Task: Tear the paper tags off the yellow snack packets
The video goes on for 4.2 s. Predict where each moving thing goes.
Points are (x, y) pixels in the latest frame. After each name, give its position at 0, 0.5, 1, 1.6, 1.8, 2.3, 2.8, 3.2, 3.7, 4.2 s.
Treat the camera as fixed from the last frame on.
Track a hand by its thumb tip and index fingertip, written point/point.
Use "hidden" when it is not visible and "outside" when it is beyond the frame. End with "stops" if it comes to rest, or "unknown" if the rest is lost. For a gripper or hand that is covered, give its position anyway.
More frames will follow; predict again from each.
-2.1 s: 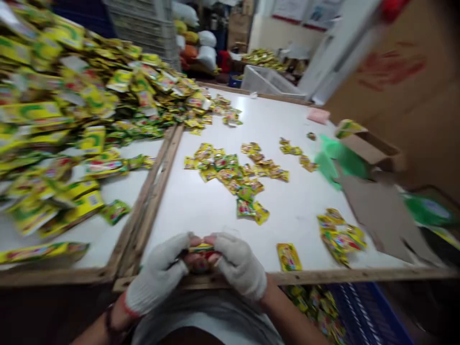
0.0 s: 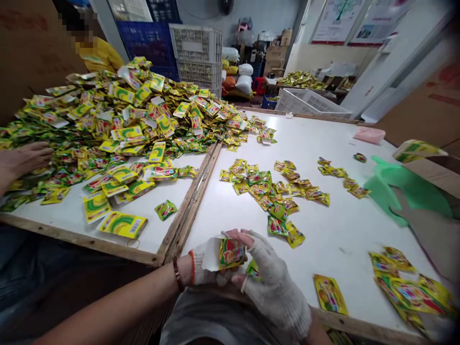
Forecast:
yellow snack packet: (230, 253) (235, 256) (236, 264) (237, 267) (235, 267) (237, 266) hidden hidden hidden hidden
yellow snack packet: (124, 225) (124, 225) (124, 225) (124, 225) (124, 225) (124, 225) (132, 216) (221, 257) (239, 263) (240, 266)
left hand: (235, 229)/(244, 251) (228, 234)/(226, 244) (234, 254)/(234, 253) (237, 251)/(238, 255) (236, 252)/(237, 253) (224, 266)/(231, 256) (133, 225)/(142, 207) (222, 235)/(225, 241) (235, 254)/(235, 244) (237, 252)/(237, 250)
right hand: (240, 268)/(235, 239) (241, 256)/(235, 240) (251, 259)/(247, 252) (248, 254)/(243, 255) (247, 254)/(244, 254) (251, 269)/(246, 256) (287, 265)/(269, 262) (236, 259)/(227, 249) (253, 257)/(252, 244) (252, 252)/(246, 249)

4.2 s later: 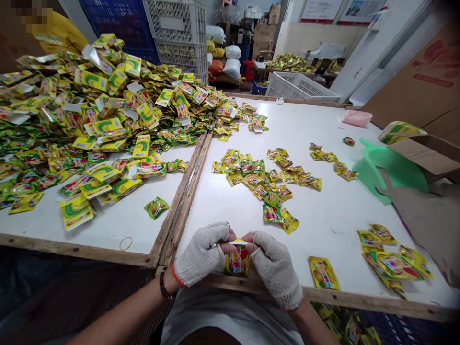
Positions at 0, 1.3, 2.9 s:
right hand: (250, 242)/(243, 240) (264, 239)/(251, 240) (247, 241)/(242, 241)

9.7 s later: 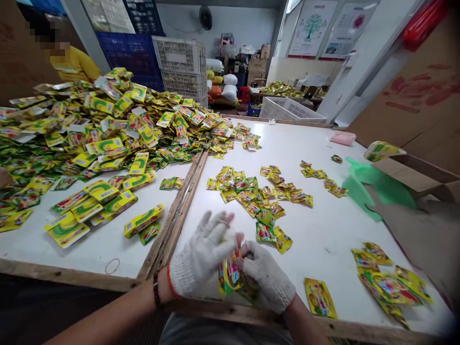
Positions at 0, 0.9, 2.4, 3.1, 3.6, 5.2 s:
yellow snack packet: (231, 271) (221, 279) hidden hidden hidden hidden
yellow snack packet: (144, 220) (144, 220) (148, 211) (224, 276) (222, 281) hidden
left hand: (225, 246)/(240, 237) (220, 260)/(223, 253) (147, 216)/(148, 215) (219, 266)/(217, 250) (221, 265)/(224, 264) (171, 207)/(174, 201)
right hand: (237, 259)/(240, 256) (235, 259)/(231, 250) (296, 279)/(285, 292) (237, 266)/(233, 257) (233, 266)/(223, 262) (233, 269)/(225, 265)

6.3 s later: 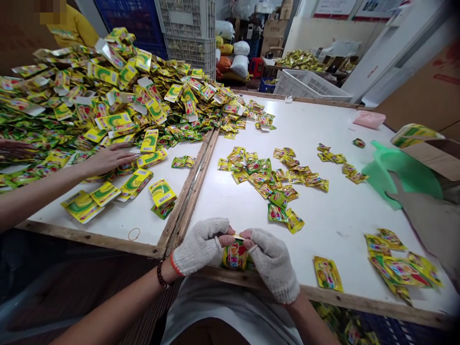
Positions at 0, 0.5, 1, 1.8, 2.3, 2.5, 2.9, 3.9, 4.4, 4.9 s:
yellow snack packet: (162, 193) (162, 193) (163, 193) (241, 244) (240, 251) (241, 252) (241, 254) (237, 254) (240, 252) hidden
left hand: (234, 236)/(234, 236) (232, 250)/(238, 250) (168, 205)/(176, 193) (234, 239)/(225, 221) (236, 236)/(237, 225) (236, 238)/(237, 231) (238, 241)/(239, 246) (234, 246)/(233, 255) (226, 233)/(226, 221) (135, 183)/(133, 187)
right hand: (247, 239)/(240, 237) (250, 251)/(238, 240) (338, 243)/(319, 249) (246, 240)/(249, 222) (251, 238)/(247, 231) (252, 240)/(246, 231) (251, 243)/(243, 240) (254, 251)/(240, 244) (255, 241)/(249, 234) unknown

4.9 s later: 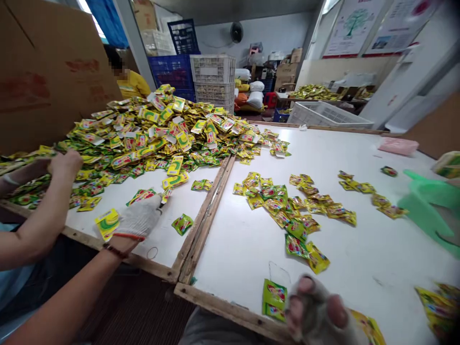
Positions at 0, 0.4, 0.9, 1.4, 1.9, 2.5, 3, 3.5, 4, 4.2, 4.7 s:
yellow snack packet: (162, 199) (167, 242) (183, 232) (189, 217) (255, 283) (253, 288) (252, 289) (258, 287) hidden hidden hidden
yellow snack packet: hidden hidden hidden hidden (181, 192) (181, 192) (181, 192) (181, 192) (176, 184) (228, 235) (246, 265)
left hand: (162, 204)/(159, 207) (215, 232)/(223, 228) (179, 246)/(182, 232) (183, 223)/(189, 223) (248, 277)/(243, 258) (247, 268)/(246, 253) (250, 268)/(249, 277) (234, 264)/(244, 256) (179, 189)/(186, 186) (215, 232)/(221, 232) (243, 256)/(229, 243)

